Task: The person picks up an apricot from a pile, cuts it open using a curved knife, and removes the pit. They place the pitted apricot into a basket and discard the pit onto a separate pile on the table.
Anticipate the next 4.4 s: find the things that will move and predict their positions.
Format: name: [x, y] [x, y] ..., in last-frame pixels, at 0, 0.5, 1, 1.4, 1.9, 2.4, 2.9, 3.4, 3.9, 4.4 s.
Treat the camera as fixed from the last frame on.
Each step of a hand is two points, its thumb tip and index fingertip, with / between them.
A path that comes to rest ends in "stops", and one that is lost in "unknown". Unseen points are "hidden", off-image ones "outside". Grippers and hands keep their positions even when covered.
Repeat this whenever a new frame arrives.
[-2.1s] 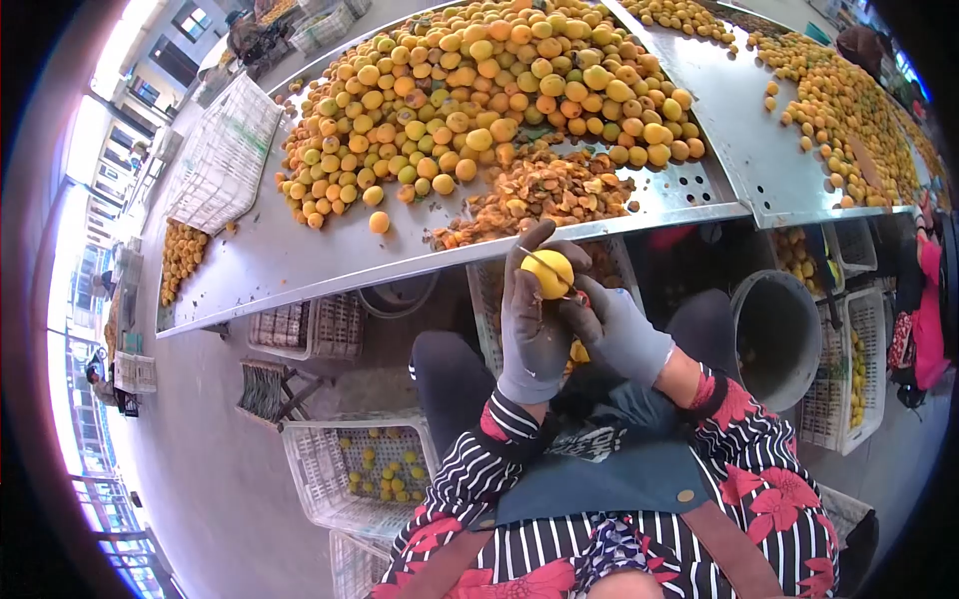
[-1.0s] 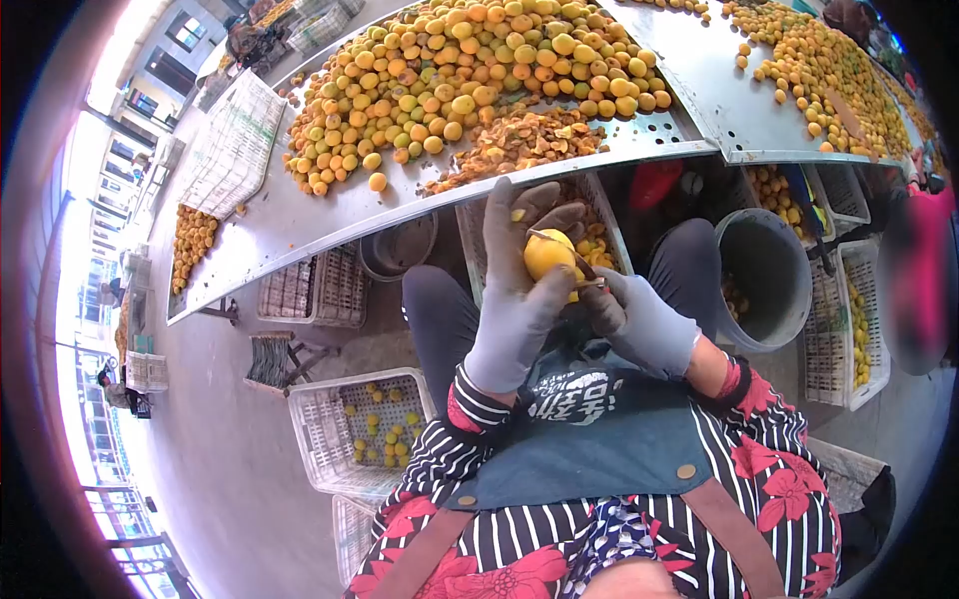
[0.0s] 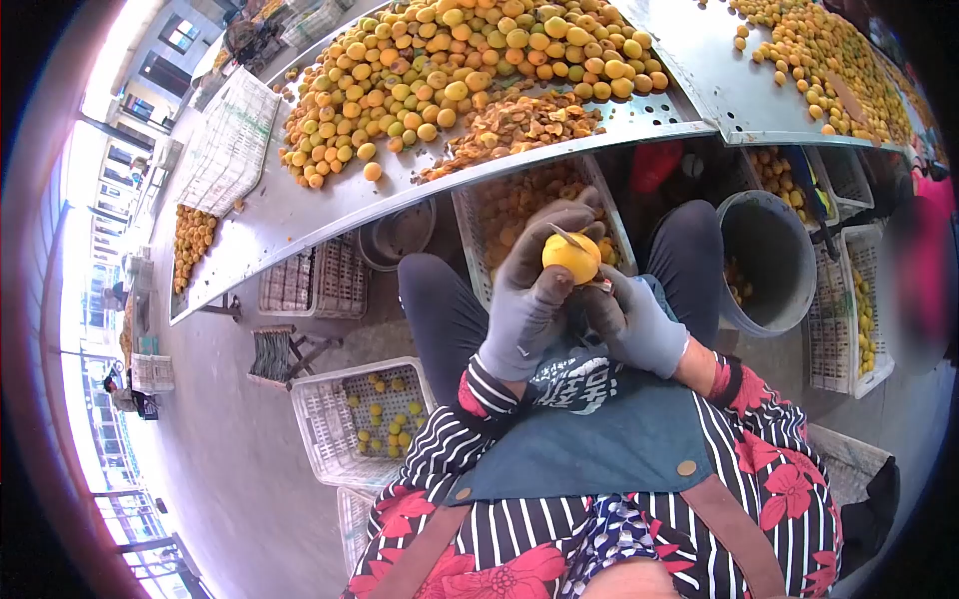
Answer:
curved knife with red handle: [601, 280] [593, 277] [622, 236] [571, 250] [552, 255] [535, 278] [556, 292] [528, 265] [546, 288] [550, 194]
yellow apricot: [571, 258] [548, 255] [494, 288] [549, 283] [529, 279] [530, 276] [530, 273] [531, 270] hidden hidden
left hand: [572, 274]/[547, 186] [575, 255]/[499, 174] [524, 290]/[422, 214] [539, 317]/[499, 251] [527, 314]/[513, 270] [534, 269]/[529, 243] [548, 298]/[560, 274] [536, 267]/[517, 235] [554, 274]/[564, 262] [501, 217]/[507, 200]
right hand: [583, 299]/[579, 285] [583, 294]/[597, 288] [609, 261]/[590, 256] [568, 268]/[542, 261] [536, 271]/[528, 266] [509, 284]/[528, 281] [542, 312]/[539, 296] [512, 299]/[530, 280] [528, 292]/[544, 279] [531, 201]/[521, 201]

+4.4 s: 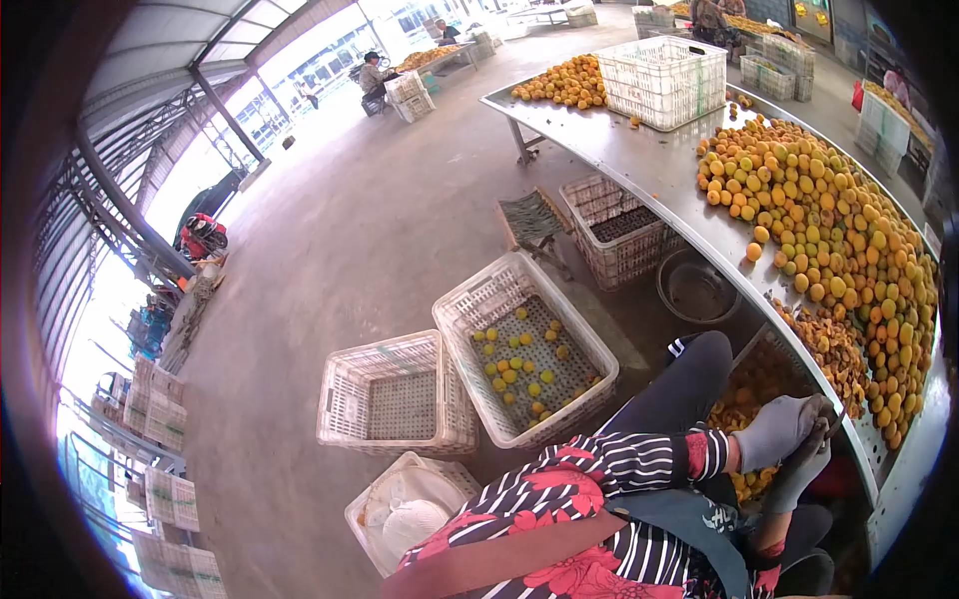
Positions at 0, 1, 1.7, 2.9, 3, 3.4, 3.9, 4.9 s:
curved knife with red handle: [826, 431] [818, 437] [800, 479] [828, 454] [821, 459] [807, 486] [802, 500] [833, 454]
yellow apricot: hidden hidden hidden [828, 443] [822, 447] [813, 463] [800, 481] [827, 450]
left hand: [819, 415]/[823, 409] [816, 423]/[821, 415] [802, 455]/[814, 438] [837, 437]/[845, 418] [830, 433]/[837, 414] [806, 446]/[815, 466] [811, 463]/[810, 485] [836, 416]/[839, 440]
right hand: [821, 423]/[811, 411] [813, 424]/[801, 418] [787, 464]/[797, 467] [811, 447]/[828, 450] [812, 448]/[827, 454] [792, 478]/[811, 479] [800, 498]/[814, 492] [809, 464]/[835, 454]

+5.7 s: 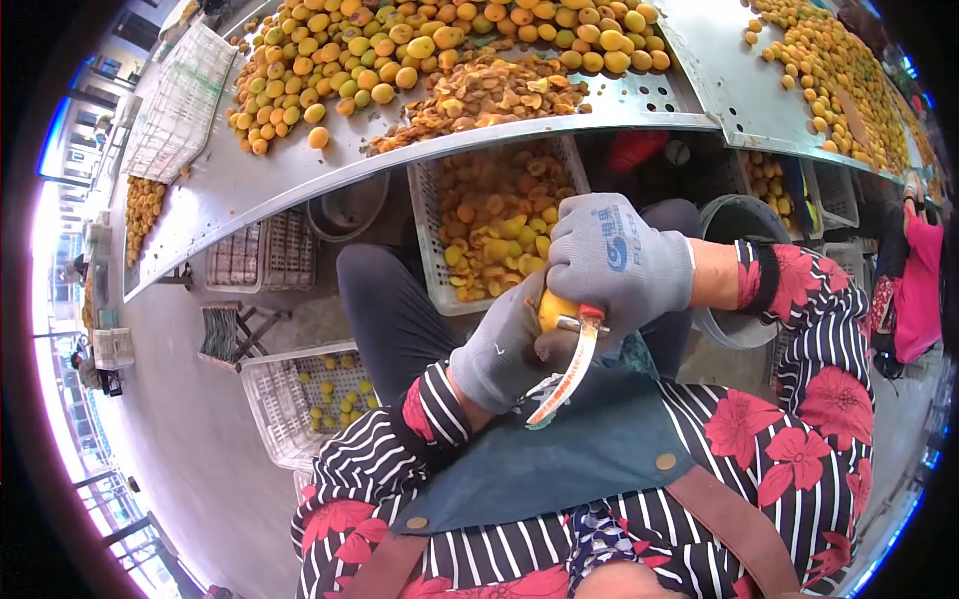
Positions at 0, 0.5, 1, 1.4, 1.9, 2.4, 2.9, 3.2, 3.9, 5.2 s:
curved knife with red handle: [589, 322] [583, 308] [575, 258] [565, 274] [537, 225] [554, 216] [575, 264] [566, 287] [539, 317] [537, 329]
yellow apricot: [557, 310] [552, 299] [545, 252] [540, 259] [505, 229] [476, 253] [486, 305] [464, 307] [470, 288] [485, 309]
left hand: [579, 320]/[580, 275] [580, 320]/[600, 280] [515, 199]/[574, 213] [513, 201]/[567, 216] [464, 197]/[504, 191] [458, 254]/[485, 226] [512, 321]/[485, 270] [439, 300]/[476, 254] [436, 296]/[476, 255] [492, 320]/[462, 243]
right hand: [564, 341]/[578, 294] [583, 311]/[572, 273] [557, 278]/[562, 233] [541, 294]/[554, 248] [494, 229]/[515, 237] [532, 222]/[524, 238] [568, 258]/[544, 283] [555, 303]/[554, 298] [532, 335]/[537, 329] [536, 347]/[539, 339]

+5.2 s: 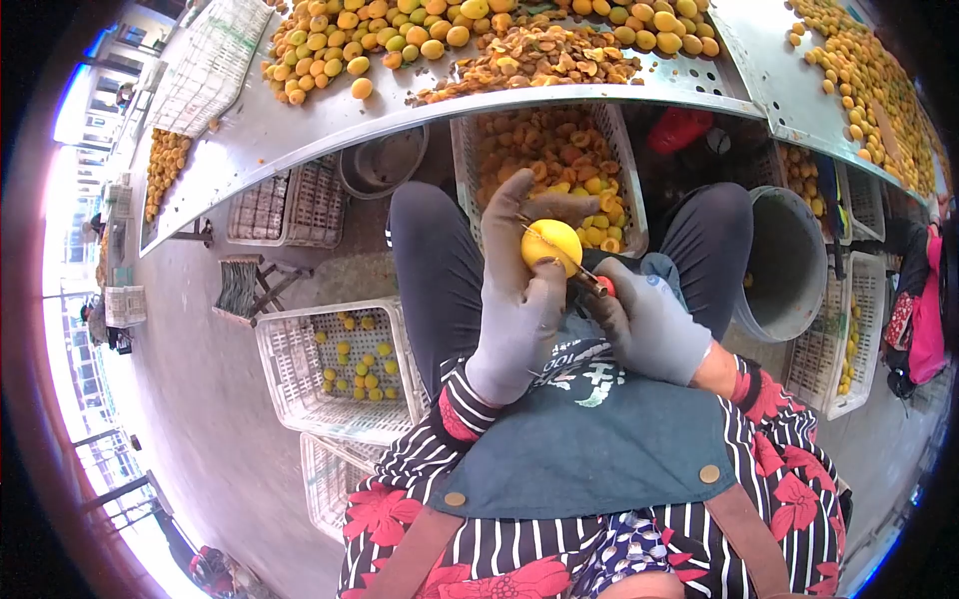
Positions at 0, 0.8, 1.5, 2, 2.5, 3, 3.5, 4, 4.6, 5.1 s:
curved knife with red handle: [593, 282] [598, 274] [601, 286] [595, 277] [600, 274] [604, 272] [609, 252] [632, 253] [626, 314] [622, 302]
yellow apricot: [550, 249] [570, 235] [574, 248] [567, 244] [572, 244] [562, 241] [585, 275] [611, 279] [609, 290] [605, 280]
left hand: [556, 261]/[530, 177] [552, 249]/[566, 177] [547, 253]/[574, 192] [588, 262]/[501, 137] [590, 255]/[511, 139] [568, 250]/[488, 126] [625, 303]/[518, 152] [611, 312]/[605, 223] [624, 287]/[604, 217] [633, 306]/[619, 248]
right hand: [592, 300]/[595, 292] [588, 293]/[586, 277] [583, 305]/[589, 293] [589, 296]/[591, 285] [591, 293]/[591, 294] [594, 292]/[600, 288] [576, 312]/[584, 245] [591, 314]/[603, 256] [602, 318]/[613, 275] [612, 307]/[620, 271]

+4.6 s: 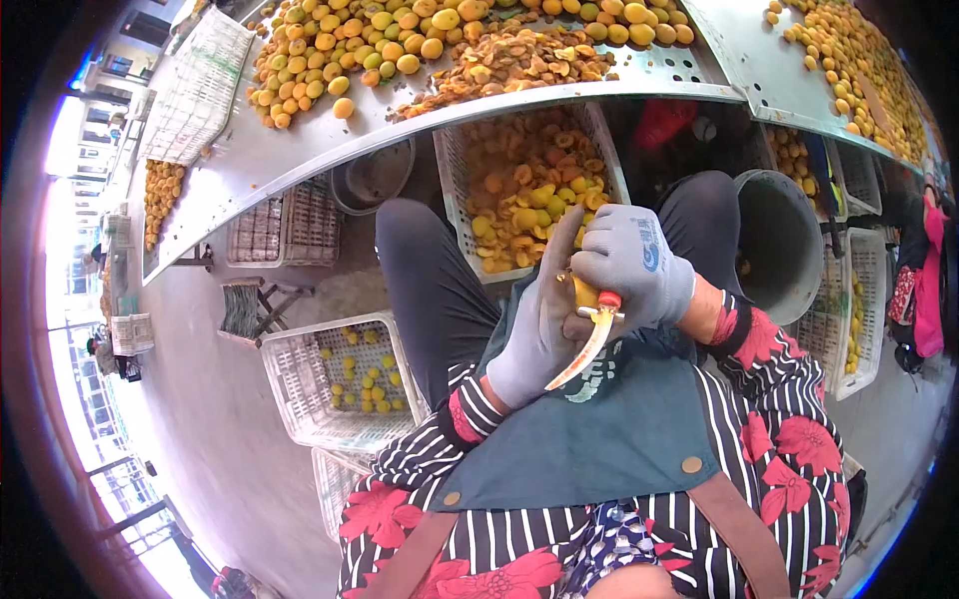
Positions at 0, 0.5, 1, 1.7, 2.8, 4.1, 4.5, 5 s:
curved knife with red handle: [605, 313] [600, 301] [607, 310] [601, 115] [666, 141] [625, 185] [621, 169] [675, 192]
yellow apricot: [586, 291] [582, 281] [586, 288] [537, 227] [553, 273] [558, 271] [537, 260] [553, 258]
left hand: [599, 287]/[577, 218] [613, 304]/[595, 248] [612, 281]/[631, 269] [520, 187]/[574, 198] [571, 283]/[531, 195] [589, 278]/[539, 199] [565, 263]/[539, 227] [583, 254]/[566, 233]
right hand: [583, 319]/[588, 276] [591, 307]/[595, 271] [597, 307]/[607, 269] [553, 153]/[569, 135] [650, 116]/[636, 188] [601, 162]/[585, 220] [612, 156]/[593, 189] [662, 150]/[641, 218]

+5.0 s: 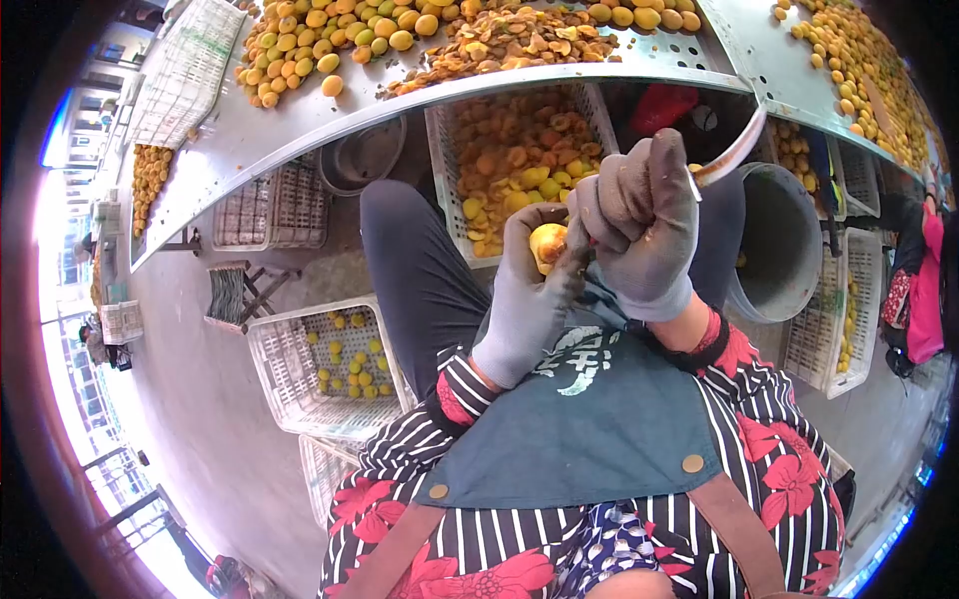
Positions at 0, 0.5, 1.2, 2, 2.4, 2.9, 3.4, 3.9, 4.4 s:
curved knife with red handle: [689, 181] [731, 189] [716, 187] [677, 168] [650, 181] [650, 88] outside [547, 25] [534, 62]
yellow apricot: [550, 246] [557, 257] [555, 263] [564, 273] [569, 265] [564, 216] [486, 46] hidden hidden
left hand: [583, 242]/[565, 219] [590, 260]/[565, 222] [591, 266]/[569, 230] [591, 268]/[578, 247] [588, 269]/[573, 237] [577, 229]/[558, 171] [461, 18]/[480, 42] [510, 17]/[514, 20] [519, 57]/[517, 55]
right hand: [678, 134]/[651, 208] [740, 145]/[696, 217] [716, 142]/[678, 217] [660, 120]/[639, 204] [622, 136]/[616, 211] [636, 47]/[622, 128] outside [530, 28]/[528, 10] [527, 65]/[527, 48]

